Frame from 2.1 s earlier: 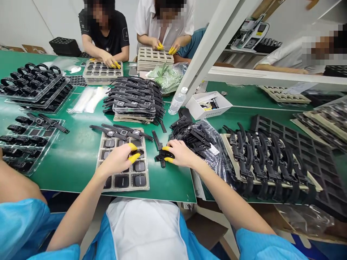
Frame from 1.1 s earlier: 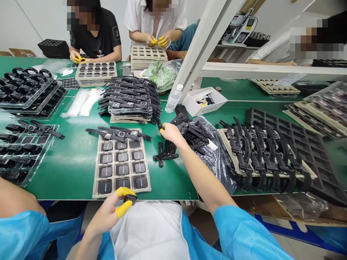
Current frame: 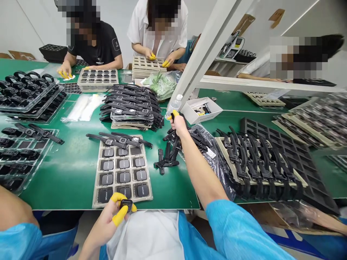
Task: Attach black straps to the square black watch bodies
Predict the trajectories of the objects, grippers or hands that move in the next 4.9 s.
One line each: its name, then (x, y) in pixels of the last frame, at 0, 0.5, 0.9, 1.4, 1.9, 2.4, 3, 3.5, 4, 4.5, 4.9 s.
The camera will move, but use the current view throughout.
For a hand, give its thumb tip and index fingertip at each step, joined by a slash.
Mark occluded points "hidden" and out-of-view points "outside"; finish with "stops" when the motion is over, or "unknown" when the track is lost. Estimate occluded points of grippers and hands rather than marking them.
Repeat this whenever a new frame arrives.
square black watch body: (126, 206) (147, 193) (147, 197) (147, 199) (140, 200) (142, 196) (149, 202) (146, 201) (138, 153) (137, 150) (137, 150)
black watch strap pair: (161, 150) (154, 204) (155, 205) (155, 212) (158, 220) (150, 205) (152, 209) (153, 202) (145, 154) stops
left hand: (126, 206)/(129, 205) (145, 195)/(155, 186) (143, 199)/(153, 189) (145, 204)/(152, 191) (144, 203)/(144, 196) (138, 194)/(142, 182) (146, 206)/(155, 191) (141, 207)/(151, 190) (126, 150)/(128, 151) (123, 154)/(120, 154) (125, 153)/(123, 154)

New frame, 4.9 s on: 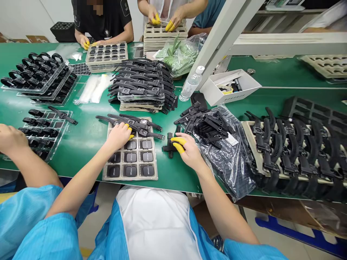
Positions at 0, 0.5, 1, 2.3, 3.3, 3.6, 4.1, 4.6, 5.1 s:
square black watch body: (130, 134) (148, 166) (149, 176) (116, 161) (148, 178) (149, 179) (146, 180) (130, 137) (130, 132)
black watch strap pair: (170, 148) (156, 180) (157, 186) (137, 176) (151, 182) (152, 183) (154, 182) (139, 139) (122, 128)
left hand: (132, 135)/(130, 135) (145, 169)/(152, 161) (144, 178)/(155, 169) (122, 162)/(122, 159) (144, 183)/(154, 171) (144, 183)/(154, 175) (141, 184)/(150, 171) (116, 135)/(120, 136) (115, 137)/(115, 136)
right hand: (175, 144)/(171, 142) (153, 173)/(150, 176) (153, 179)/(151, 183) (150, 183)/(152, 191) (150, 178)/(151, 180) (150, 180)/(153, 182) (147, 181)/(148, 184) (145, 142)/(145, 140) (171, 148)/(169, 142)

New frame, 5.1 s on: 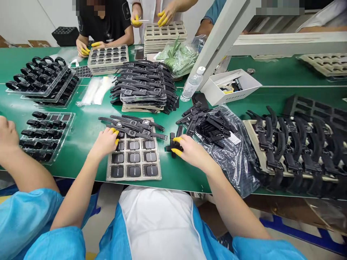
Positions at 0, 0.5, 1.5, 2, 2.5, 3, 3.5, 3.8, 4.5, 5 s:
square black watch body: (119, 135) (114, 138) (151, 175) (151, 178) (147, 176) (150, 174) (155, 178) (156, 180) (141, 170) (119, 135)
black watch strap pair: (175, 147) (175, 148) (160, 186) (162, 189) (162, 189) (156, 181) (157, 186) (160, 185) (153, 175) (129, 136)
left hand: (118, 138)/(118, 137) (118, 142)/(117, 139) (148, 182)/(157, 169) (149, 183)/(156, 173) (151, 181)/(151, 173) (146, 174)/(151, 163) (150, 181)/(160, 171) (152, 184)/(162, 172) (131, 171)/(140, 168) (110, 133)/(113, 136)
right hand: (173, 148)/(172, 142) (173, 149)/(172, 147) (156, 177)/(154, 182) (156, 176)/(155, 184) (155, 179)/(153, 182) (156, 178)/(156, 181) (158, 180)/(157, 184) (158, 180)/(158, 183) (156, 181)/(156, 182) (180, 146)/(176, 138)

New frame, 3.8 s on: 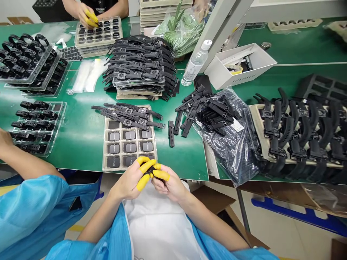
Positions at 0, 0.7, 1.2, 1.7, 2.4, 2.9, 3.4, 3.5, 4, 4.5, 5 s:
square black watch body: (150, 170) (136, 161) (113, 125) stops
square black watch body: (146, 134) (146, 134) (146, 134) (146, 134) (145, 134) (149, 164) (151, 166) (151, 166) (144, 167) (113, 152) (106, 151)
black watch strap pair: (154, 176) (148, 165) (124, 126) (99, 122) stops
black watch strap pair: (177, 123) (177, 123) (179, 122) (184, 124) (176, 160) (159, 177) (162, 178) (163, 179) (163, 180) (136, 162) (130, 162)
left hand: (147, 174)/(157, 162) (126, 162)/(135, 158) (104, 124)/(107, 126) (123, 124)/(122, 125) (144, 139)/(144, 139) (145, 166)/(157, 159) (148, 171)/(158, 159) (149, 170)/(158, 160) (148, 172)/(149, 163) (118, 151)/(112, 149) (111, 150)/(104, 149)
right hand: (153, 170)/(154, 173) (152, 171)/(152, 171) (178, 134)/(174, 126) (187, 125)/(183, 121) (175, 148)/(171, 149) (152, 169)/(152, 172) (156, 167)/(155, 172) (155, 166)/(155, 172) (154, 169)/(152, 172) (148, 171)/(150, 179) (146, 173)/(146, 179)

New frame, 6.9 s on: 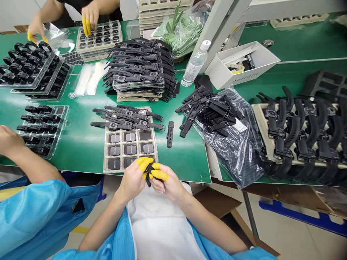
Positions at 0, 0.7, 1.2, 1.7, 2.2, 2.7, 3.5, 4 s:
square black watch body: (149, 168) (148, 172) (134, 154) (143, 135) stops
square black watch body: (130, 136) (130, 136) (130, 136) (130, 136) (129, 138) (141, 157) (148, 168) (143, 169)
black watch strap pair: (151, 176) (152, 176) (147, 157) (155, 138) stops
black watch strap pair: (170, 134) (170, 134) (170, 134) (170, 128) (171, 126) (159, 178) (157, 179) (159, 181)
left hand: (141, 170)/(153, 160) (145, 176)/(156, 164) (124, 153)/(132, 151) (130, 130)/(128, 129) (129, 140)/(129, 140) (144, 160)/(146, 154) (146, 173)/(156, 160) (145, 174)/(149, 163)
right hand: (151, 171)/(153, 175) (148, 172)/(150, 176) (157, 161)/(157, 164) (165, 132)/(167, 131) (172, 128)/(173, 126) (155, 165)/(153, 169) (153, 169)/(151, 172) (151, 171)/(150, 173)

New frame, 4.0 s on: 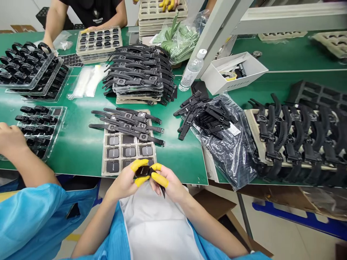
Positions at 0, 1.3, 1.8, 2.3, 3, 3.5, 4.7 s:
square black watch body: (143, 171) (147, 172) (143, 172) (127, 140) (129, 138) stops
square black watch body: (113, 140) (113, 140) (113, 140) (113, 141) (113, 142) (109, 141) (144, 172)
black watch strap pair: (159, 183) (150, 180) (150, 174) (136, 142) (139, 141) stops
black watch strap pair: (184, 131) (184, 131) (184, 131) (184, 131) (184, 133) (173, 152) (153, 183)
left hand: (145, 176)/(149, 165) (144, 177)/(153, 163) (140, 176)/(148, 163) (113, 139)/(117, 139) (111, 147)/(114, 143) (110, 146)/(110, 146) (141, 177)/(151, 164)
right hand: (151, 173)/(149, 175) (150, 173)/(151, 177) (145, 174)/(146, 176) (145, 145)/(145, 143) (189, 137)/(182, 135) (170, 153)/(168, 149) (148, 173)/(150, 178)

